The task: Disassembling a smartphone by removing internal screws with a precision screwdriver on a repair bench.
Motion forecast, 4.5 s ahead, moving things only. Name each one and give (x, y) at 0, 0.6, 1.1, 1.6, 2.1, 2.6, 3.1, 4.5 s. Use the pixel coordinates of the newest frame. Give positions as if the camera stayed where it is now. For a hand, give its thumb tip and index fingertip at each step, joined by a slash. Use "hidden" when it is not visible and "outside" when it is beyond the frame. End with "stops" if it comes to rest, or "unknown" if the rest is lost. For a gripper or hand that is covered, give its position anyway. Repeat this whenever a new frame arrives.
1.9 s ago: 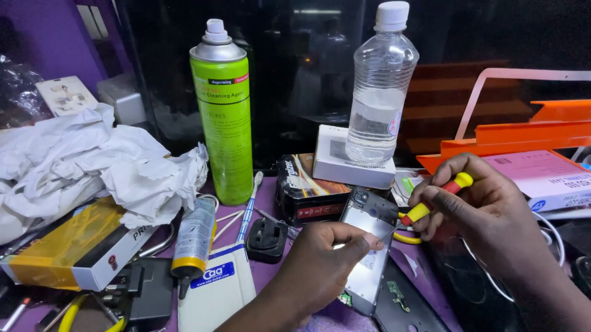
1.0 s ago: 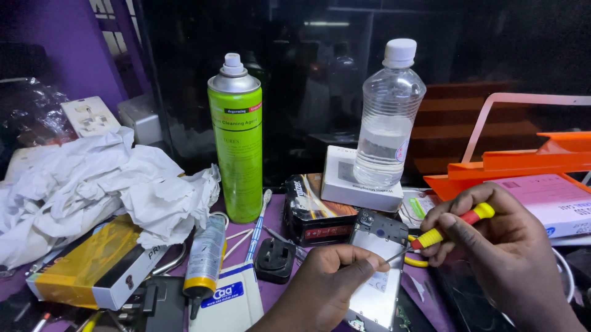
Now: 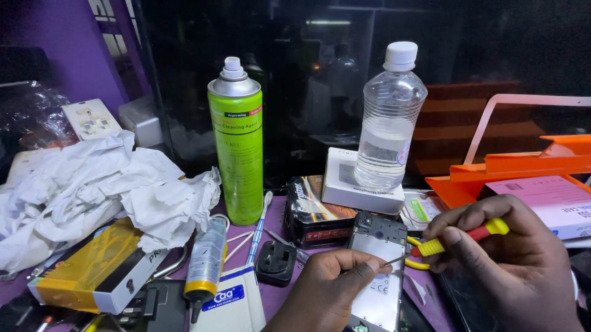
opened smartphone with silver plate: (375, 276) (367, 267) (367, 267) (368, 266) (362, 265) (353, 264) stops
red and yellow precision screwdriver: (447, 243) (449, 232) (449, 231) (451, 231) (434, 237) (428, 247) (427, 240) (423, 238)
left hand: (378, 260)/(391, 268) (375, 277)/(386, 280) (380, 276)/(385, 282) (381, 279)/(387, 283) (375, 278)/(381, 280) (369, 277)/(374, 281) stops
right hand: (450, 234)/(463, 229) (451, 227)/(467, 223) (450, 226)/(467, 223) (453, 224)/(469, 223) (432, 239)/(434, 227) (421, 246)/(433, 253) (423, 240)/(431, 237) (422, 237)/(426, 239)

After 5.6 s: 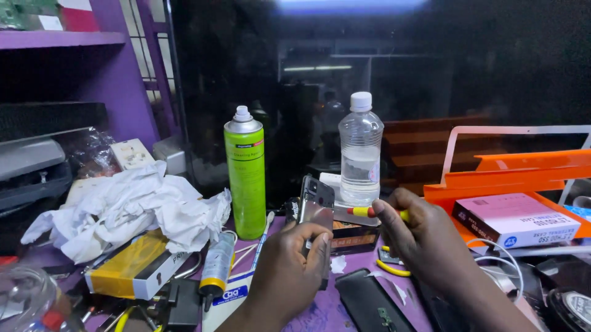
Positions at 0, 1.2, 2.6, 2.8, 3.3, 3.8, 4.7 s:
opened smartphone with silver plate: (314, 231) (329, 239) (327, 240) (322, 234) (306, 207) stops
red and yellow precision screwdriver: (373, 212) (384, 224) (391, 222) (394, 220) (392, 227) (372, 238) (370, 239)
left hand: (324, 235)/(329, 235) (323, 227)/(334, 239) (316, 221)/(335, 224) (317, 252)/(313, 199) (299, 210)/(305, 186) (298, 208)/(315, 197) (300, 207)/(317, 200)
right hand: (374, 208)/(385, 228) (384, 223)/(397, 221) (390, 220)/(405, 215) (396, 220)/(407, 213) (396, 224)/(407, 219) (372, 237)/(382, 233) (370, 238)/(382, 238)

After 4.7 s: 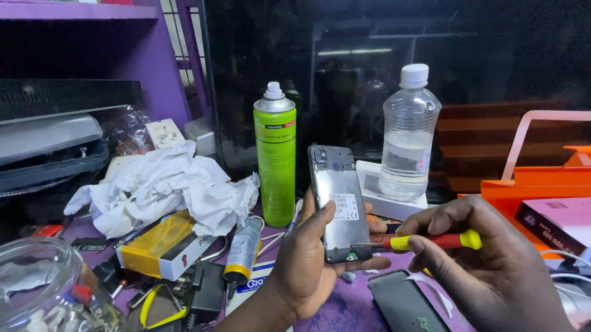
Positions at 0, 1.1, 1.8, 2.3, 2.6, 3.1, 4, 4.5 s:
red and yellow precision screwdriver: (418, 243) (418, 243) (420, 245) (407, 246) stops
left hand: (335, 199)/(355, 192) (334, 201)/(343, 184) (333, 199)/(345, 188) (334, 205)/(347, 190) (336, 209)/(347, 192) (336, 208)/(350, 198) (337, 210)/(352, 204) (334, 209)/(349, 198)
right hand: (418, 241)/(433, 243) (417, 246)/(436, 245) (416, 251)/(435, 248) (401, 255)/(413, 245) (403, 248)/(407, 241) (408, 246)/(410, 243) (411, 241)/(424, 271) (409, 240)/(421, 258)

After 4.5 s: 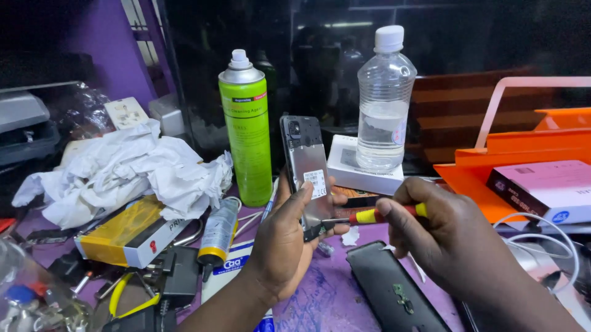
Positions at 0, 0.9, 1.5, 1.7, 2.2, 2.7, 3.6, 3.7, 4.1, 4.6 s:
opened smartphone with silver plate: (309, 177) (299, 197) (308, 201) (310, 203) (314, 206) (312, 205) (323, 203) (325, 203) (331, 204) (336, 210)
red and yellow precision screwdriver: (382, 215) (414, 251) (426, 240) (429, 239) (436, 235) (443, 228) (410, 258) (412, 255) (443, 234) (436, 234)
left hand: (307, 182)/(323, 170) (290, 171)/(327, 164) (302, 176)/(345, 200) (301, 179)/(346, 197) (300, 178)/(351, 199) (299, 177)/(348, 192) (332, 219)/(333, 193) (332, 209)/(339, 192) (337, 201)/(345, 198) (351, 228)/(351, 208)
right hand: (381, 209)/(394, 225) (401, 249)/(408, 247) (415, 239)/(422, 227) (423, 234)/(427, 229) (434, 229)/(441, 220) (440, 237)/(458, 216) (398, 255)/(400, 249) (401, 252)/(405, 243) (439, 226)/(443, 215) (434, 226)/(443, 215)

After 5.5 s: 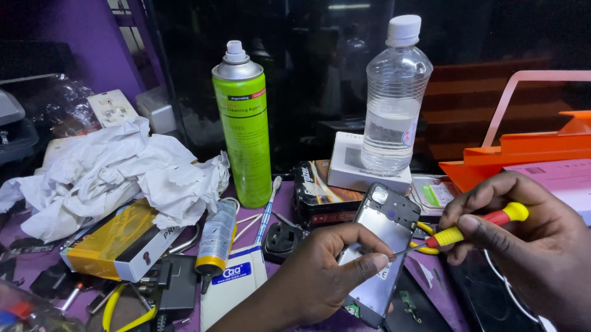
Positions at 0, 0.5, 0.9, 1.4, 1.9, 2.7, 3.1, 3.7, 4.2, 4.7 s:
opened smartphone with silver plate: (380, 254) (378, 255) (374, 252) (369, 249) (369, 249) (326, 203) (331, 206) (335, 207) (331, 207) (327, 207)
red and yellow precision screwdriver: (465, 230) (467, 229) (463, 228) (455, 232) (459, 228) (432, 250) (423, 260) (419, 262) (417, 265) (408, 263)
left hand: (387, 257)/(390, 259) (385, 255)/(389, 255) (380, 248)/(386, 248) (373, 244)/(378, 245) (376, 251)/(380, 227) (329, 206)/(342, 190) (331, 206)/(350, 198) (334, 208)/(351, 196) (332, 210)/(347, 194) (326, 209)/(342, 195)
right hand: (466, 222)/(473, 208) (468, 224)/(476, 211) (467, 221)/(474, 212) (460, 230)/(469, 223) (467, 224)/(476, 216) (426, 263)/(446, 246) (416, 273)/(434, 259) (412, 275)/(430, 260) (404, 279)/(425, 265) (408, 268)/(414, 258)

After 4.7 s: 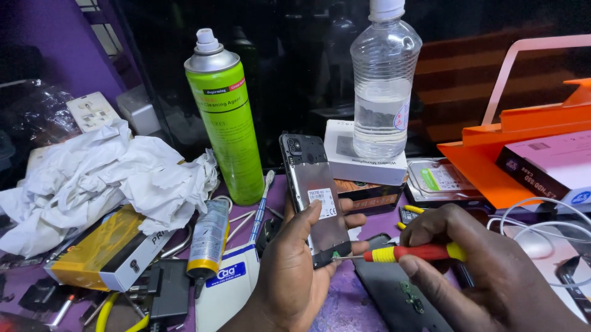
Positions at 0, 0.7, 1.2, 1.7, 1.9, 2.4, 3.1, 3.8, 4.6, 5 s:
red and yellow precision screwdriver: (404, 254) (400, 263) (399, 261) (398, 258) (399, 260) (398, 257) (399, 259) (400, 256) (433, 250) (433, 247)
left hand: (314, 203)/(332, 186) (314, 202)/(328, 185) (314, 204)/(328, 184) (314, 205)/(331, 187) (314, 205)/(329, 187) (314, 203)/(330, 186) (315, 203)/(331, 185) (315, 204)/(330, 185) (325, 208)/(330, 176) (329, 206)/(335, 180)
right hand: (404, 258)/(410, 247) (400, 264)/(408, 267) (397, 262)/(414, 269) (397, 267)/(413, 261) (400, 268)/(412, 265) (397, 270)/(418, 263) (399, 267)/(418, 265) (402, 266)/(413, 254) (421, 242)/(426, 242) (424, 236)/(427, 236)

